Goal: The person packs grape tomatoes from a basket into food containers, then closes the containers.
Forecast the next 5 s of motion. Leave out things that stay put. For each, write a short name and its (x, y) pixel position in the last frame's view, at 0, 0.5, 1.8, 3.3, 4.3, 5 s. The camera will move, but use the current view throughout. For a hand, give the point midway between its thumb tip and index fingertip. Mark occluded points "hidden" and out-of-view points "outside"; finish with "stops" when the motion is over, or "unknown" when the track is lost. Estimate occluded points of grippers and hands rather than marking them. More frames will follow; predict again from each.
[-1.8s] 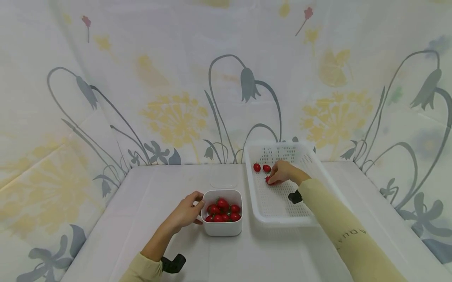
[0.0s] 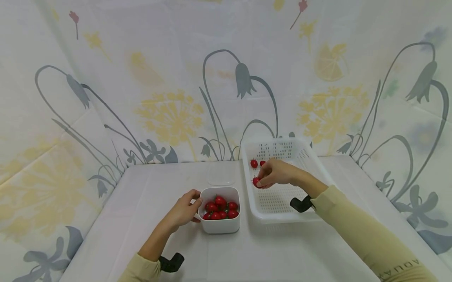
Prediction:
red grape tomato: (256, 182) (253, 182) (225, 201) hidden hidden hidden
right hand: (260, 183) (256, 184) (228, 203) (216, 205) stops

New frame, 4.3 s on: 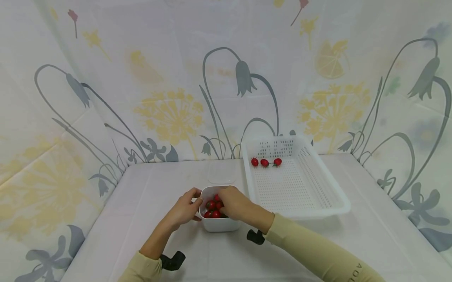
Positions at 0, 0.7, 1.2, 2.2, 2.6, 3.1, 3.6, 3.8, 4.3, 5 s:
right hand: (218, 203) (220, 204) (220, 200) (245, 195) (262, 188) (275, 175) (283, 169) (285, 166) (285, 163) (281, 162)

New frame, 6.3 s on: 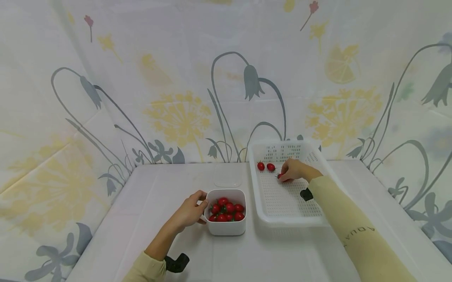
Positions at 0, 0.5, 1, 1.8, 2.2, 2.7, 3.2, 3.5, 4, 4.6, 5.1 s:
red grape tomato: (280, 177) (275, 181) (266, 181) (262, 181) (261, 182) (258, 185) (252, 192) (248, 194) (238, 198) (224, 205) (221, 209)
right hand: (282, 179) (274, 181) (267, 181) (264, 181) (264, 182) (260, 185) (255, 192) (250, 194) (240, 197) (224, 204) (221, 209)

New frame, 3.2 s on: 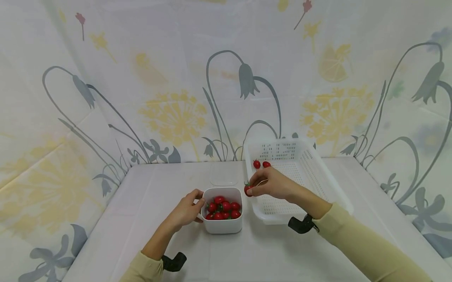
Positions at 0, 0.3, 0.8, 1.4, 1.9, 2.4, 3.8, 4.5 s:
red grape tomato: (248, 190) (244, 192) (235, 196) (221, 204) (217, 208) hidden hidden (220, 208)
right hand: (251, 190) (246, 192) (237, 195) (220, 203) (218, 207) (218, 208) (222, 204) (245, 194)

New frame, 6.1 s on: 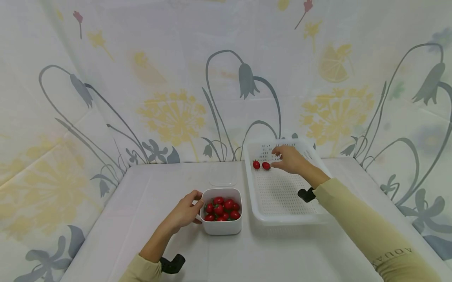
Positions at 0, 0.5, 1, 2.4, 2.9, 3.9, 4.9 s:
red grape tomato: (266, 166) (266, 166) (266, 166) (262, 177) (261, 179) (258, 181) (257, 185)
right hand: (273, 159) (273, 158) (270, 162) (265, 177) (264, 179) (260, 181) (259, 186)

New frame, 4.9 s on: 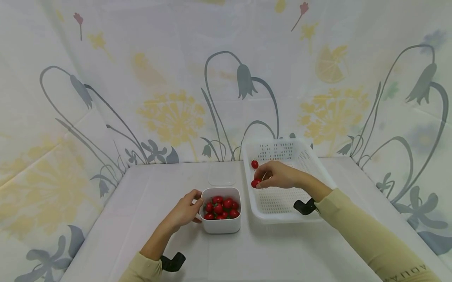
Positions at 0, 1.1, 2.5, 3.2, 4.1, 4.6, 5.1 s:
red grape tomato: (256, 183) (228, 199) (214, 212) (216, 210) stops
right hand: (258, 185) (229, 199) (215, 214) (217, 213) (225, 206) (246, 194) (264, 169)

